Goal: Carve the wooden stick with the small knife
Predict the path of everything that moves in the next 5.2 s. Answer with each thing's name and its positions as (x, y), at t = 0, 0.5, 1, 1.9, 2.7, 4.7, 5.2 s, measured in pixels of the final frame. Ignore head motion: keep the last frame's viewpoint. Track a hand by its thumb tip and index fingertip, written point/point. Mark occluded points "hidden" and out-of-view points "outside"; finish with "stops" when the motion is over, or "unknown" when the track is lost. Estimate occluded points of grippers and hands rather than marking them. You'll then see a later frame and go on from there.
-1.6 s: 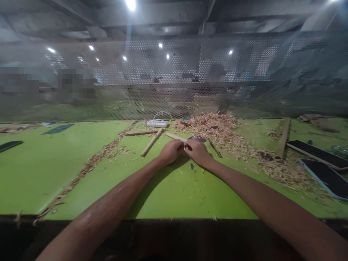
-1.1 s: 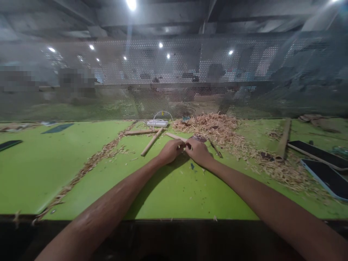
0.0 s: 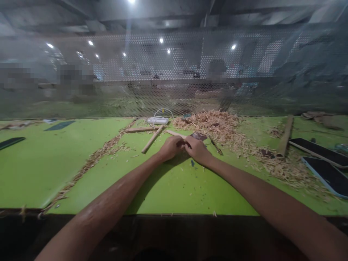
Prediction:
left hand: (180, 145)/(181, 147) (181, 145)/(183, 146) (182, 146)/(182, 147) (182, 145)/(184, 145) (182, 146)/(186, 145) (176, 139)/(181, 140) (178, 141)/(182, 142)
right hand: (186, 144)/(184, 145) (188, 143)/(184, 144) (188, 144)/(186, 146) (188, 143)/(187, 143) (187, 143)/(186, 145) (205, 126)/(202, 127) (194, 123)/(192, 122)

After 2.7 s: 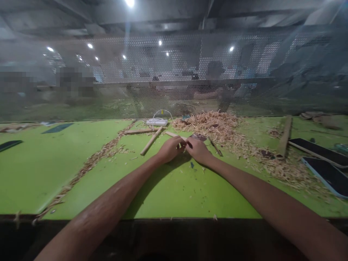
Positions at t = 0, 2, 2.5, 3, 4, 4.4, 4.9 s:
left hand: (182, 147)/(185, 147) (176, 140)/(180, 141) (178, 142)/(181, 143) (176, 141)/(179, 143) (175, 139)/(178, 142) (174, 139)/(179, 141) (178, 137)/(181, 135)
right hand: (187, 144)/(186, 147) (205, 127)/(201, 128) (193, 124)/(191, 123) (196, 117)/(194, 117) unknown

